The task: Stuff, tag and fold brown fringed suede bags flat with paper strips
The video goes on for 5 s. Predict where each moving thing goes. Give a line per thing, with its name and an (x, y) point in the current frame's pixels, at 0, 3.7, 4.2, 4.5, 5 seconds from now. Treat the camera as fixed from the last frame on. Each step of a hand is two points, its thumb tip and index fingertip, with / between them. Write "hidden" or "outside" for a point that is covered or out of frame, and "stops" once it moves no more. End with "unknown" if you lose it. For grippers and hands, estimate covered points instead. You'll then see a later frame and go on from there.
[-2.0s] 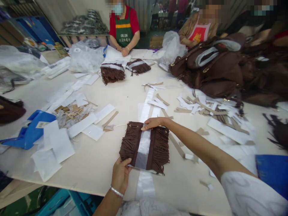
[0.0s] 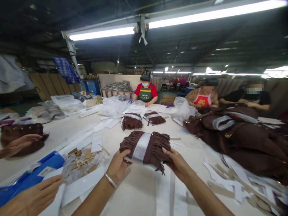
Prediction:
folded brown fringed bag with paper band: (145, 148) (133, 144) stops

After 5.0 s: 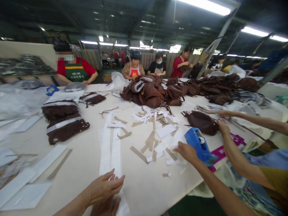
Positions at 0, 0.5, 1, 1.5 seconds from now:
small clear plastic pouch: (171, 150) (157, 146) (89, 169) hidden
left hand: (111, 180)/(116, 171) (109, 176)/(116, 176) (102, 172)/(108, 166) (114, 201)/(113, 182)
right hand: (175, 149)/(180, 150) (159, 138)/(162, 143) (98, 173)/(95, 177) (114, 180)/(109, 176)

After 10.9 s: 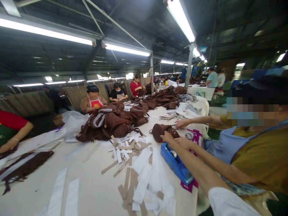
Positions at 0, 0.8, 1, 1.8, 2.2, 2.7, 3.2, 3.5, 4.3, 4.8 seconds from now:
brown fringed suede bag with wrapped strap: (163, 133) (134, 135) (124, 174) (123, 165) (106, 148) outside outside outside outside outside
right hand: (161, 135)/(163, 133) (136, 158)/(130, 150) (131, 186)/(123, 178) (127, 147)/(130, 145) (101, 136)/(110, 129) (8, 196)/(39, 163) (44, 210)/(41, 209) (68, 191)/(62, 186) outside outside

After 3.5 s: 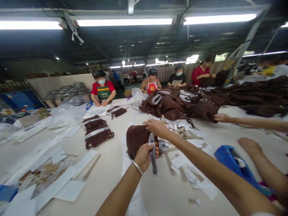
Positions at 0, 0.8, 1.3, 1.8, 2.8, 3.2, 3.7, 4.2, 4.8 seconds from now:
left hand: (155, 146)/(157, 144) (158, 143)/(163, 144) (163, 150)/(167, 151) (164, 153)/(167, 154) (164, 150)/(167, 152) (165, 154)/(167, 153) (167, 160)/(170, 158) (168, 163)/(171, 163) (167, 164)/(170, 163)
right hand: (149, 130)/(145, 126) (174, 175)/(171, 178) (177, 166)/(176, 172) (176, 158)/(175, 159) (174, 176)/(179, 171) (179, 161)/(176, 154) (173, 155)/(170, 158) (170, 159)/(170, 163) (168, 161)/(168, 160)

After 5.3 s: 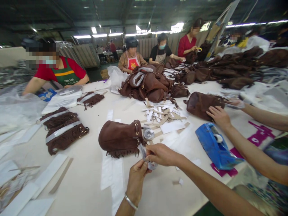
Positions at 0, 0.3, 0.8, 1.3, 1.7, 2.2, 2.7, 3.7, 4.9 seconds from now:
brown fringed suede bag with wrapped strap: (120, 139) (121, 138) (121, 137) (122, 138) (123, 137) (122, 131) (126, 135) outside (106, 191)
left hand: (149, 162)/(151, 158) (149, 161)/(151, 156) (150, 158)/(151, 152) (148, 157)/(147, 152) (145, 155)/(146, 149) (133, 138)/(139, 141) (124, 113)/(130, 115) outside outside/(98, 211)
right hand: (149, 158)/(150, 157) (150, 158)/(150, 160) (149, 152)/(149, 156) (154, 146)/(148, 144) (159, 150)/(155, 154) (145, 127)/(145, 118) (141, 131)/(139, 129) (118, 164)/(114, 162) (130, 197)/(132, 179)

